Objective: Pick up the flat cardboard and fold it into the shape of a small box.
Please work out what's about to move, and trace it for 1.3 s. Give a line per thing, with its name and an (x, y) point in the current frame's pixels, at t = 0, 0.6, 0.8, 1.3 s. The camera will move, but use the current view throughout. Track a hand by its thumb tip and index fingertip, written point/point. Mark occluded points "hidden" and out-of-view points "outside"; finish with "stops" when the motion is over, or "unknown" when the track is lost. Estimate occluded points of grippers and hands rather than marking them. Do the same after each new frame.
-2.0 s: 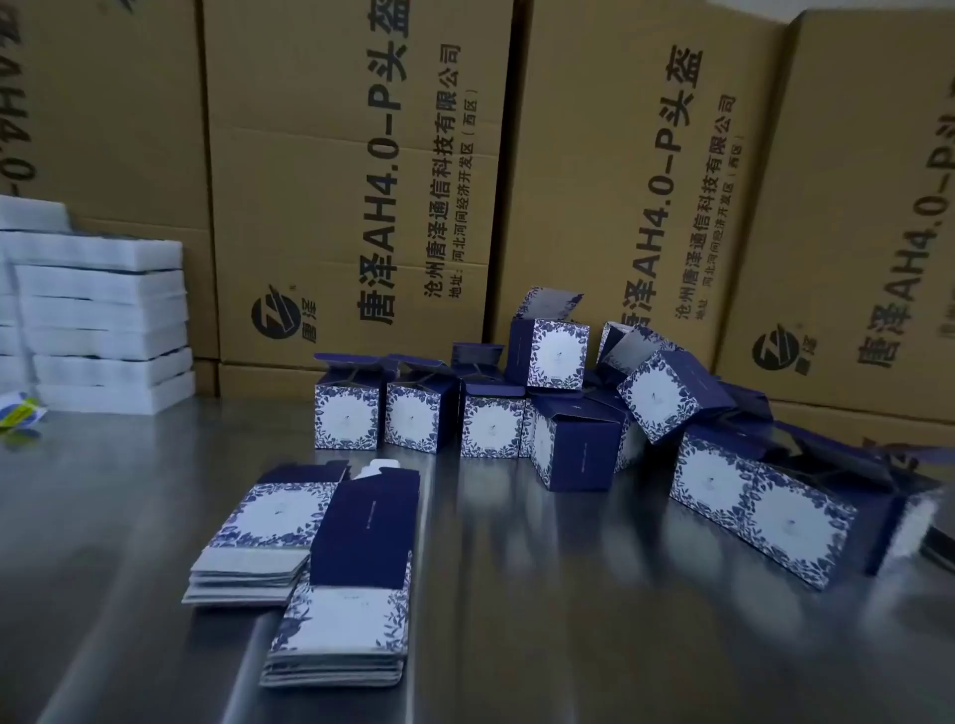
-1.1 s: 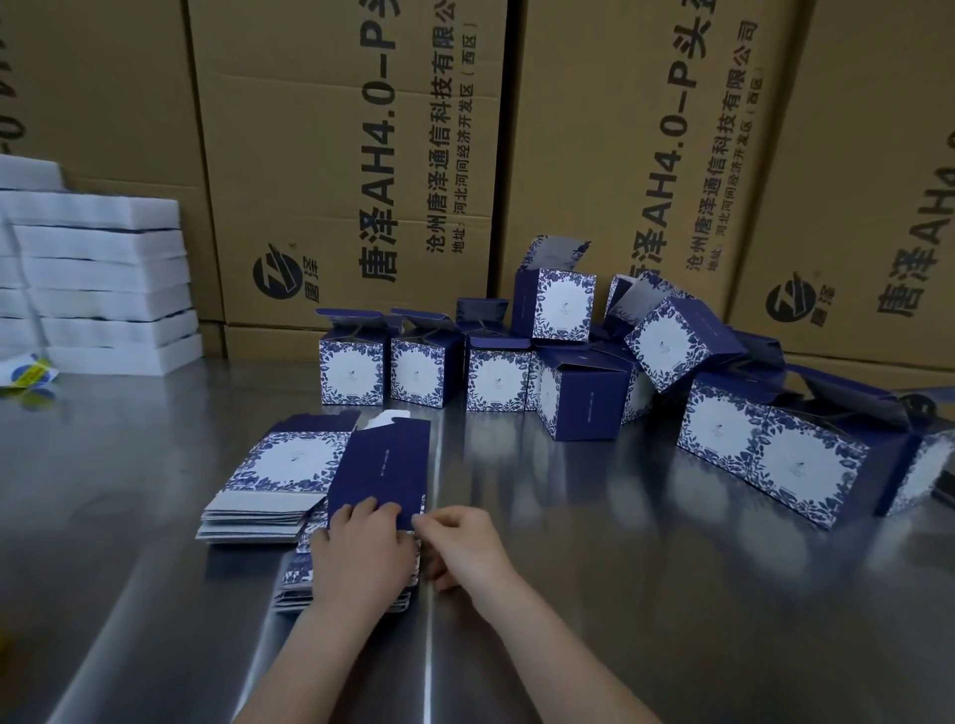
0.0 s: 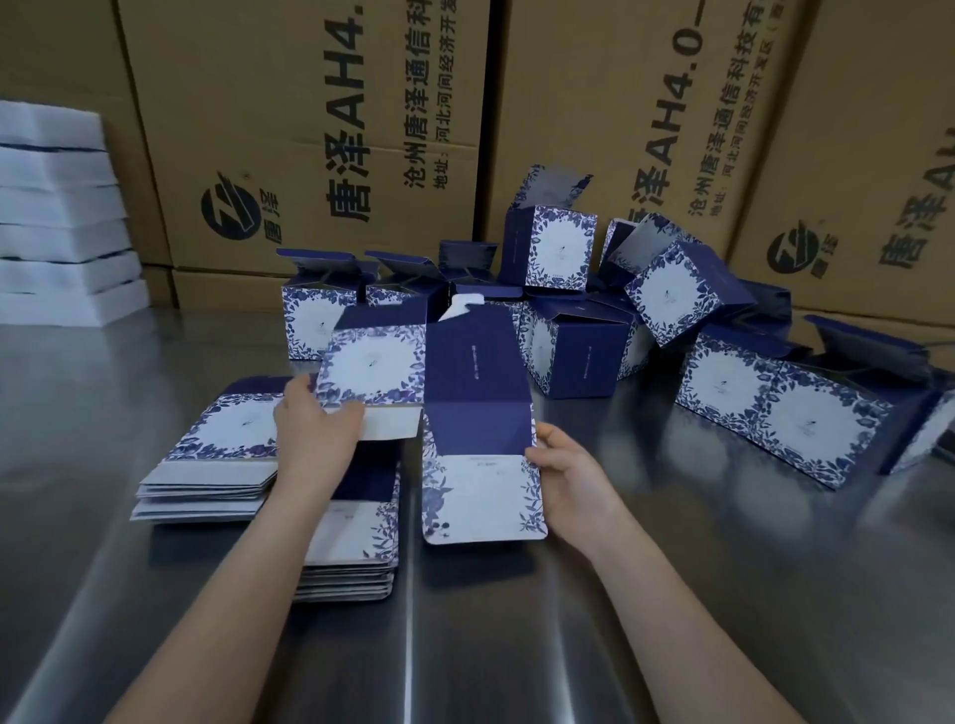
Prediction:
navy and white floral cardboard box: (428, 391) (460, 352) (464, 347) (457, 303)
left hand: (351, 400)/(311, 373) (384, 418)/(349, 363) (394, 416)/(346, 358) (415, 409)/(383, 346)
right hand: (522, 461)/(506, 431) (557, 442)/(548, 402) (557, 404)/(549, 380) (538, 385)/(527, 357)

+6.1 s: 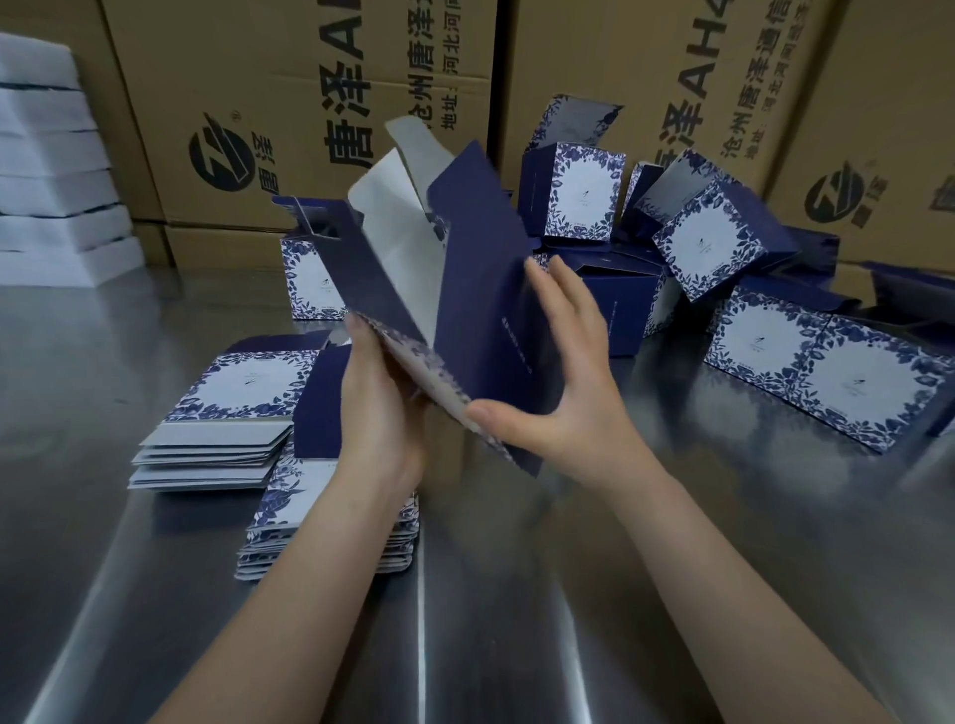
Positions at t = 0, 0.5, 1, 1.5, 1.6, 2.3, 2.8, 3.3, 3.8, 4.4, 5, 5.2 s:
navy and white floral cardboard box: (455, 321) (477, 290) (511, 309) (509, 317) (508, 318) (503, 325) (500, 330) (506, 331) (525, 341) (508, 351) (517, 360) (517, 352)
left hand: (360, 309)/(407, 309) (404, 315)/(388, 267) (439, 337)/(445, 284) (442, 333)/(442, 299) (444, 334)/(440, 296) (455, 352)/(439, 303) (431, 342)/(421, 312) (447, 350)/(403, 280) (477, 371)/(479, 305) (507, 384)/(479, 328) (470, 363)/(479, 336) (465, 349)/(433, 304)
right hand: (464, 401)/(527, 258) (548, 354)/(558, 262) (593, 320)/(558, 312) (576, 323)/(572, 328) (578, 324)/(584, 306) (571, 336)/(577, 313) (555, 341)/(556, 307) (549, 347)/(602, 257) (570, 329)/(575, 256) (592, 347)/(556, 269) (552, 349)/(594, 268) (558, 332)/(596, 280)

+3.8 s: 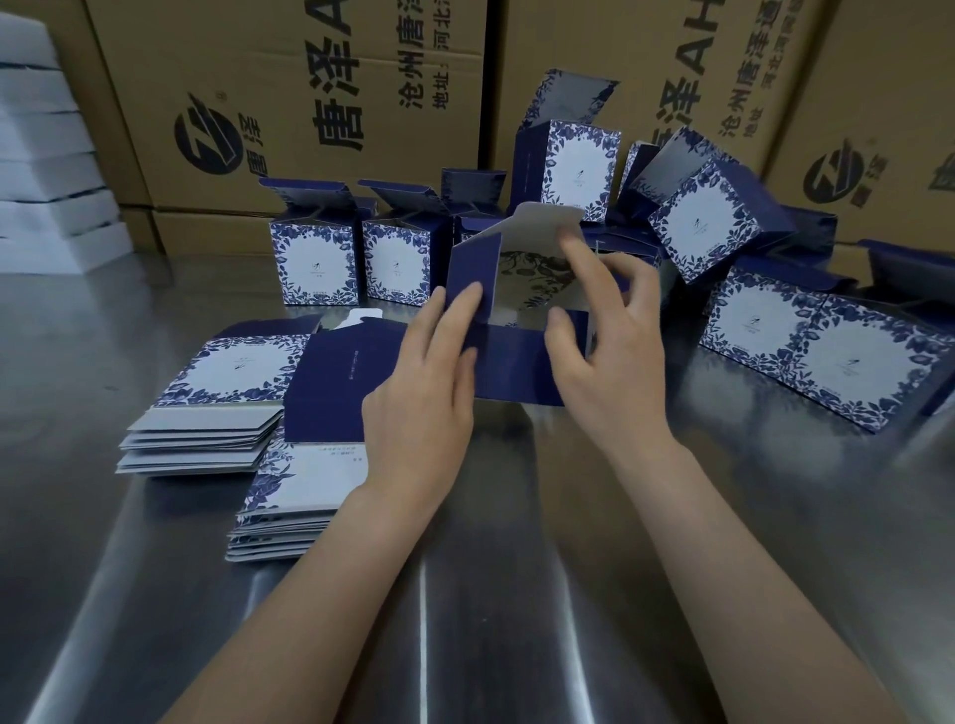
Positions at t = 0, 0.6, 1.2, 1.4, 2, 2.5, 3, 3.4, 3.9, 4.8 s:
navy and white floral cardboard box: (515, 321) (499, 331) (508, 340) (507, 332) (500, 345) (501, 358) (504, 335) (504, 326) (497, 326) (509, 330)
left hand: (467, 351)/(468, 284) (497, 365)/(470, 308) (460, 343)/(469, 316) (455, 329)/(422, 283) (424, 300)/(430, 294) (427, 285)/(434, 295) (436, 308)/(423, 275) (441, 329)/(430, 266) (439, 339)/(424, 264) (457, 358)/(437, 241)
right hand: (561, 308)/(565, 233) (584, 326)/(546, 247) (543, 329)/(585, 244) (550, 311)/(588, 259) (564, 304)/(571, 274) (571, 301)/(572, 290) (568, 314)/(581, 274) (561, 320)/(575, 268) (544, 348)/(553, 258) (566, 372)/(557, 238)

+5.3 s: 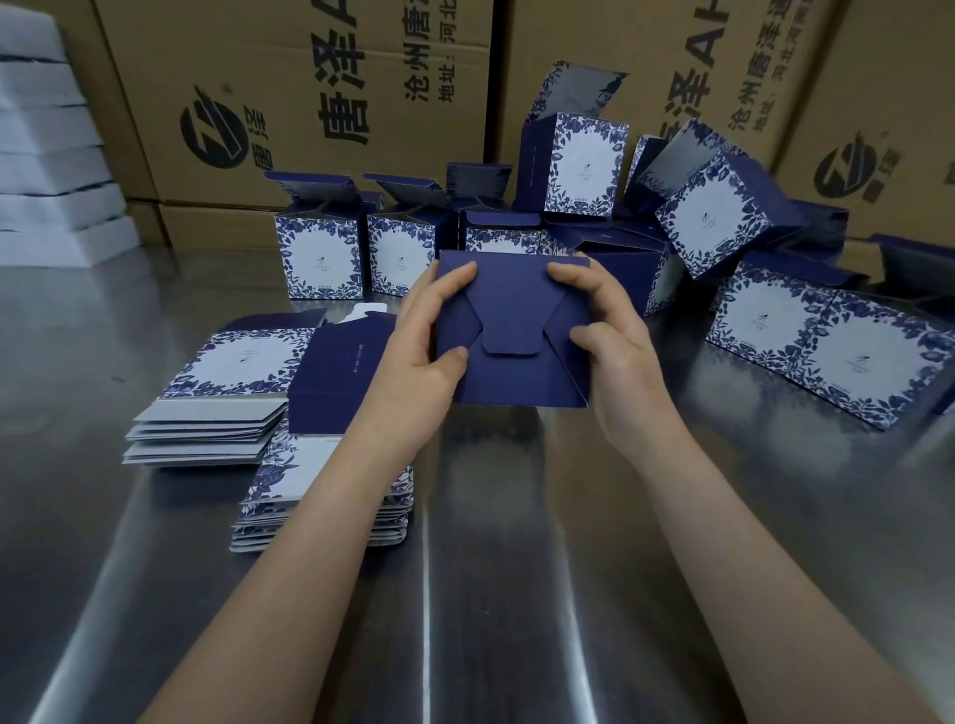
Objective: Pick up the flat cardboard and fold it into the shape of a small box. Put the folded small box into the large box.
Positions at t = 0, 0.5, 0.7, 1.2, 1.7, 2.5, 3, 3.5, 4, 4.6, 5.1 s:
navy and white floral cardboard box: (513, 327) (509, 336) (509, 339) (505, 352) (504, 353) (503, 353) (508, 336) (505, 301) (516, 277) (481, 302) (497, 309)
left hand: (456, 357)/(476, 269) (479, 344)/(454, 258) (483, 341)/(438, 240) (480, 358)/(447, 257) (477, 358)/(446, 280) (472, 358)/(445, 269) (488, 357)/(474, 262) (515, 389)/(517, 265) (374, 298)/(368, 289) (397, 300)/(416, 281) (465, 342)/(435, 284)
right hand: (569, 343)/(541, 282) (520, 346)/(567, 250) (516, 349)/(570, 249) (509, 364)/(558, 290) (510, 359)/(559, 299) (513, 360)/(554, 285) (507, 335)/(546, 292) (514, 321)/(571, 283) (616, 283)/(596, 313) (583, 318)/(576, 317) (553, 307)/(565, 275)

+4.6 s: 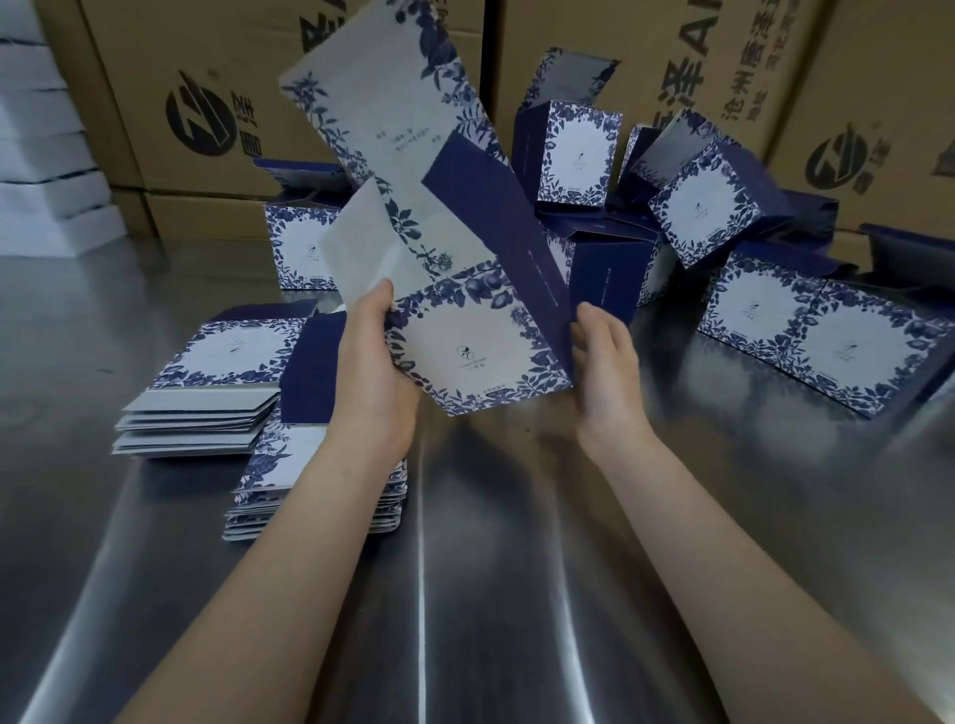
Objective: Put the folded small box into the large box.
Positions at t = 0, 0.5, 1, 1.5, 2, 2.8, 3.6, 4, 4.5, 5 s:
navy and white floral cardboard box: (475, 291) (490, 297) (507, 311) (511, 312) (531, 318) (510, 323) (523, 323) (521, 321) (501, 307) (505, 312)
left hand: (390, 288)/(408, 270) (458, 330)/(428, 273) (440, 368)/(414, 294) (448, 376)/(444, 315) (455, 381)/(464, 346) (438, 368)/(438, 323) (449, 362)/(435, 312) (445, 370)/(438, 322) (452, 351)/(421, 291) (448, 336)/(418, 260)
right hand: (576, 307)/(569, 306) (546, 295)/(558, 263) (529, 328)/(545, 263) (489, 336)/(484, 323) (465, 380)/(476, 385) (451, 361)/(452, 377) (462, 358)/(473, 377) (459, 357)/(469, 379) (539, 303)/(492, 260) (563, 298)/(582, 263)

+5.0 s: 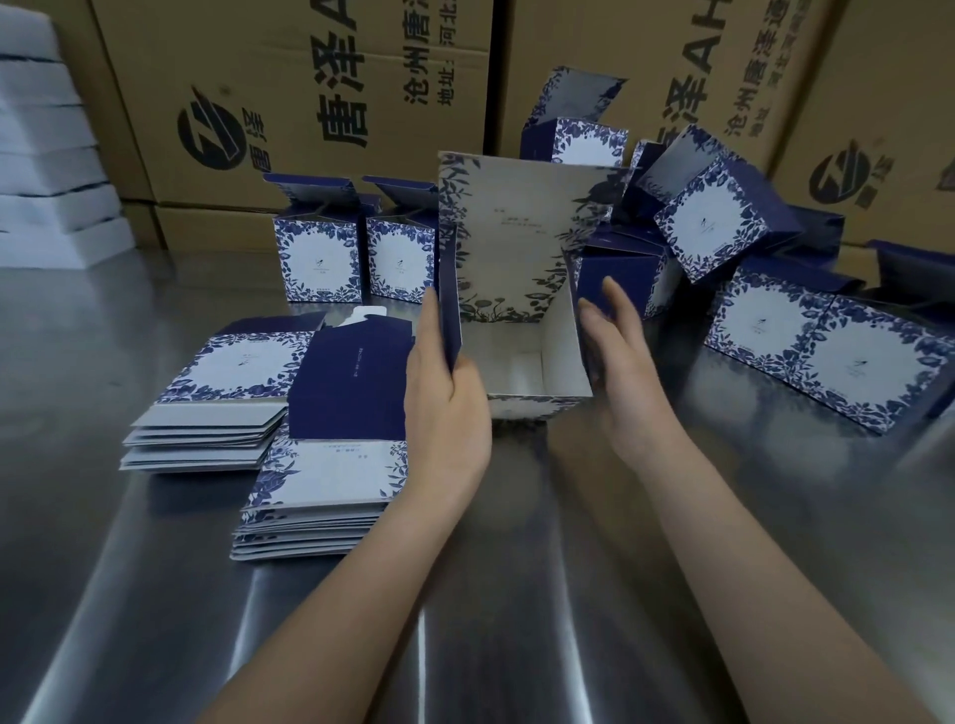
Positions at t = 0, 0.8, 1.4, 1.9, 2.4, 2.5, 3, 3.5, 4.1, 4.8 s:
navy and white floral cardboard box: (515, 328) (525, 365) (519, 397) stops
left hand: (458, 353)/(429, 277) (469, 351)/(486, 292) (457, 314)/(468, 308) (465, 358)/(482, 324) (457, 341)/(478, 327) (458, 341)/(478, 328) (457, 338)/(475, 320) (462, 360)/(473, 313) (465, 380)/(472, 316) (455, 330)/(448, 268)
right hand: (572, 314)/(591, 280) (569, 332)/(575, 288) (561, 334)/(558, 312) (559, 349)/(558, 344) (558, 346)/(559, 342) (558, 345)/(558, 343) (562, 341)/(557, 353) (558, 353)/(539, 346) (555, 369)/(529, 330) (558, 342)/(563, 300)

